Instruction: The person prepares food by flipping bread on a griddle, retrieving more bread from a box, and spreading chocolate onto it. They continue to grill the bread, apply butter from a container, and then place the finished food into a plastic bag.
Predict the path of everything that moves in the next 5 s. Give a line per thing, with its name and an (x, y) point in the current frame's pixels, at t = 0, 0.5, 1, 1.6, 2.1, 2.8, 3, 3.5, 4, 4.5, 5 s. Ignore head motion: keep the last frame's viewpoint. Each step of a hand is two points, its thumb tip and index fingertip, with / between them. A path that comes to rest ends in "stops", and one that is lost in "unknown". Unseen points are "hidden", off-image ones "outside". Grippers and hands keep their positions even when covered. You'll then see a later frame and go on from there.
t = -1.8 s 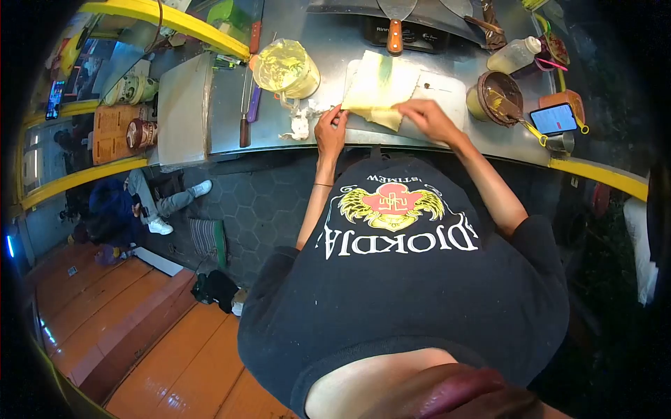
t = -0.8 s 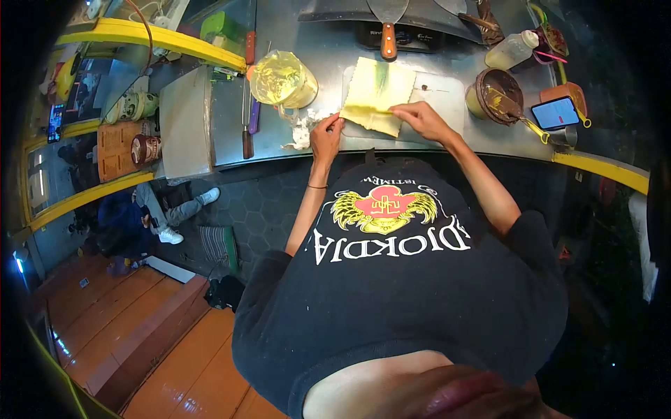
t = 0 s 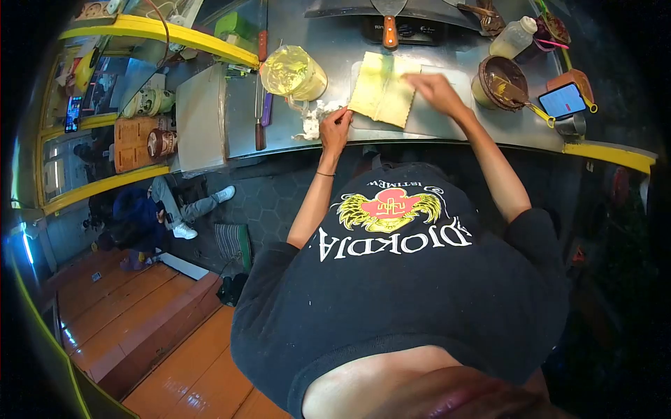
yellow butter spatula: (391, 76) (383, 100) (415, 80) (432, 95) (410, 121) (398, 131) (393, 110) (279, 71) (283, 75) (288, 76) (281, 80)
left hand: (350, 110)/(348, 105) (351, 110)/(346, 105) (372, 121)/(345, 92) (376, 121)/(349, 89) (372, 119)/(354, 93) (355, 117)/(346, 101) (354, 124)/(347, 104) (347, 143)/(352, 110) (348, 134)/(341, 101) (346, 134)/(340, 104) (329, 135)/(329, 119)
right hand: (410, 85)/(403, 81) (408, 100)/(403, 96) (434, 103)/(431, 95) (454, 108)/(448, 108) (434, 134)/(428, 123) (415, 147)/(413, 135) (406, 122)/(407, 116) (279, 62)/(289, 57) (282, 66)/(292, 62) (287, 64)/(298, 61) (282, 70)/(292, 67)

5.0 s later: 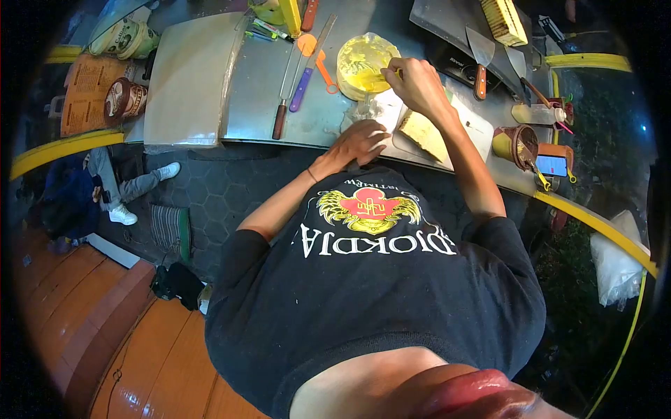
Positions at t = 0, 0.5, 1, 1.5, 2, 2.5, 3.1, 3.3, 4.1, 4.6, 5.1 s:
toasted bread loaf: (504, 21) (504, 21) (504, 21) (504, 21) (504, 21) (504, 21) (504, 21) (504, 21) (504, 21) (487, 2) (478, 2)
yellow butter spatula: (374, 76) (370, 76) (359, 85) (452, 122) (461, 148) (482, 141) (474, 147) (438, 86) (381, 77) hidden hidden
metal scraper with orange wooden handle: (482, 64) (482, 64) (482, 64) (482, 64) (482, 64) (482, 64) (482, 64) (482, 64) (482, 35) outside outside
metal scraper with dark handle: (522, 75) (522, 75) (522, 75) (522, 75) (522, 75) (522, 75) (522, 75) (522, 75) (522, 73) (528, 40) (503, 36)
left hand: (380, 149)/(389, 133) (339, 127)/(336, 123) (354, 112)/(323, 84) (346, 122)/(322, 104) (417, 139)/(408, 103) (426, 149)/(412, 105) (408, 141)/(398, 117) (387, 132)/(383, 125) (493, 53)/(481, 62) (477, 5)/(456, 5) outside
right hand: (387, 68)/(392, 69) (378, 64)/(382, 69) (366, 77)/(371, 81) (473, 137)/(465, 137) (480, 159)/(477, 152) (494, 159)/(490, 152) (493, 158)/(487, 154) (468, 106)/(459, 101) (548, 87)/(541, 83) (542, 46)/(536, 43) (514, 49)/(514, 43)

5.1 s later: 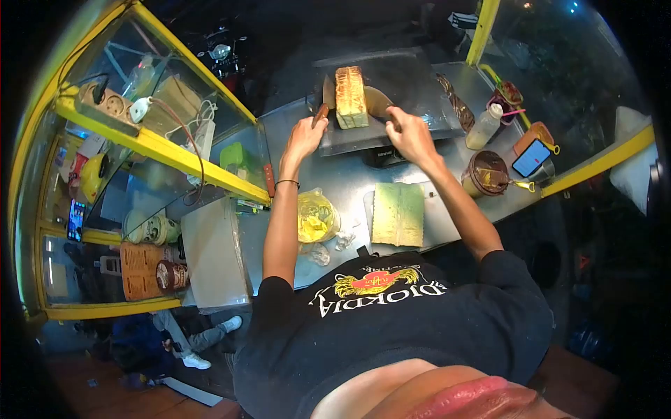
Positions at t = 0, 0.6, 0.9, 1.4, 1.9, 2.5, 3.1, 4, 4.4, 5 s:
toasted bread loaf: (351, 96) (391, 83) (382, 79) (385, 77) (379, 83) stops
metal scraper with orange wooden handle: (326, 103) (343, 77) (338, 106) (366, 88) (349, 129) (357, 138) (357, 138) (348, 109) (359, 111) (353, 116)
metal scraper with dark handle: (384, 108) (395, 105) (435, 68) (415, 87) (430, 120) stops
chocolate-coated yellow spatula: (511, 182) (511, 182) (511, 182) (511, 182) (511, 182) (510, 183) (514, 177) (404, 107) (395, 114) (410, 116)
left hand: (326, 116)/(321, 127) (344, 88)/(339, 99) (333, 116)/(333, 131) (368, 101)/(358, 110) (353, 134)/(360, 150) (372, 201)/(374, 200) (364, 234)/(361, 231) (347, 129)/(345, 142) (357, 129)/(348, 136) (354, 134)/(347, 144)
right hand: (390, 116)/(390, 109) (404, 113)/(406, 106) (441, 79)/(440, 74) (425, 101)/(425, 92) (464, 119)/(456, 117) (522, 182)/(525, 186) (531, 185)/(528, 195) (414, 115)/(413, 121) (407, 125)/(406, 133) (423, 124)/(422, 128)

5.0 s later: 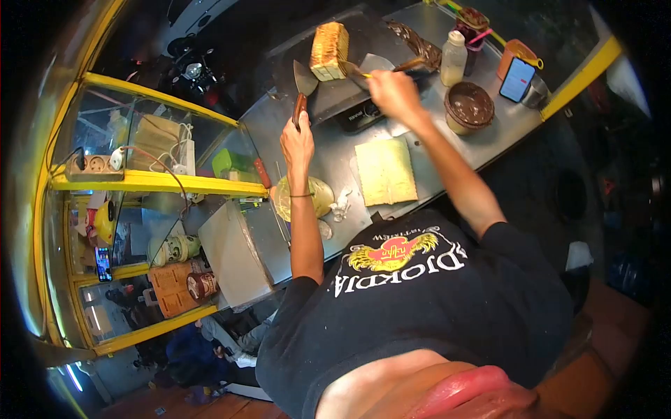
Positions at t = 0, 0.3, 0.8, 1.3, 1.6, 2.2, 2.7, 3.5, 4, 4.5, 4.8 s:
metal scraper with orange wooden handle: (303, 92) (296, 89) (299, 112) (318, 117) stops
chocolate-coated yellow spatula: (359, 72) (353, 55) (399, 40) (483, 122) stops
left hand: (304, 109)/(305, 119) (299, 109)/(297, 116) (296, 128)/(309, 137) (353, 195)/(350, 189) (344, 222)/(334, 214) (328, 226)/(313, 226) (326, 229)/(318, 229) (338, 224)/(332, 224) (343, 197)/(343, 193) (346, 174)/(350, 170) (322, 158)/(332, 148)
right hand: (369, 76)/(372, 79) (361, 39)/(357, 37) (425, 35)/(424, 29) (512, 113)/(515, 98) (515, 117)/(513, 94) (525, 112)/(519, 88) (522, 115)/(517, 95) (523, 125)/(518, 110) (435, 171)/(426, 176) (424, 165)/(415, 159) (425, 184)/(413, 171)

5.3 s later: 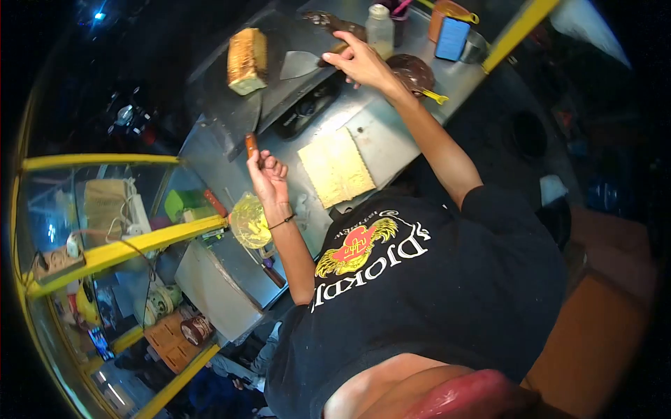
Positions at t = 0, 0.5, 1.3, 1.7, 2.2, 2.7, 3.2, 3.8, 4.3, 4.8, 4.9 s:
pale buttered bread slab: (335, 168) (335, 168) (335, 168) (335, 168) (335, 168) (335, 168) (335, 168) (335, 168) (352, 158) (323, 119) (270, 86)
toasted bread loaf: (247, 61) (247, 61) (273, 48) (253, 43) (225, 166) (203, 285) (207, 289) stops
metal scraper with orange wooden handle: (252, 132) (196, 129) (247, 85) (242, 121) (254, 319) (251, 355) (214, 274) (274, 118) stops
metal scraper with dark handle: (313, 63) (312, 61) (313, 36) (283, 24) (245, 126) (225, 280) (287, 81) (330, 55) stops
left hand: (250, 150)/(265, 151) (194, 149)/(214, 150) (251, 102)/(255, 113) (248, 154)/(263, 155) (274, 340)/(284, 328) (264, 368)/(268, 358) (229, 317)/(243, 312) (296, 157)/(301, 154) (320, 162)/(329, 154) (271, 135)/(290, 106) (216, 106)/(240, 73)
right hand: (330, 56)/(338, 38) (330, 41)/(332, 41) (320, 12)/(318, 20) (278, 18)/(272, 24) (223, 139)/(225, 148) (214, 281)/(218, 284) (313, 79)/(305, 82) (378, 133)/(373, 135) (371, 125)/(365, 137) (384, 66)/(365, 69) (396, 63)/(377, 67)

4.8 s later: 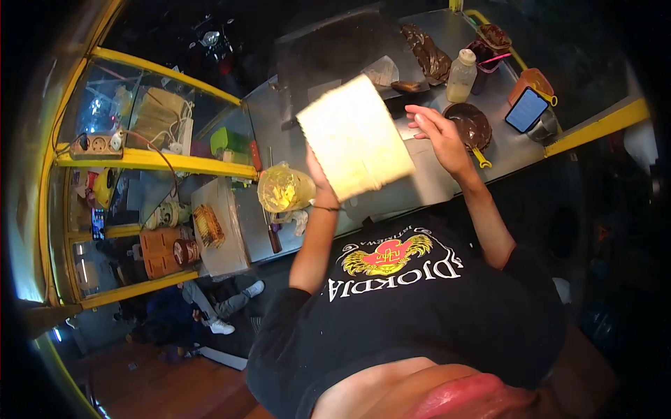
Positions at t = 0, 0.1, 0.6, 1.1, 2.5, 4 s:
pale buttered bread slab: (355, 137) (320, 91) (340, 39) (335, 45) stops
yellow butter spatula: hidden hidden hidden hidden (272, 202) (356, 45)
metal scraper with orange wooden handle: (321, 115) (321, 115) (321, 115) (321, 115) (321, 115) (292, 78)
left hand: (305, 134)/(331, 115) (268, 93)/(299, 71) (345, 30)/(341, 22) (277, 102)/(284, 99) (291, 214)/(265, 204) (288, 82)/(290, 93)
right hand: (421, 117)/(405, 111) (432, 118)/(416, 113) (431, 172)/(414, 170) (390, 174)/(381, 177) (277, 194)/(278, 199) (351, 53)/(352, 56)

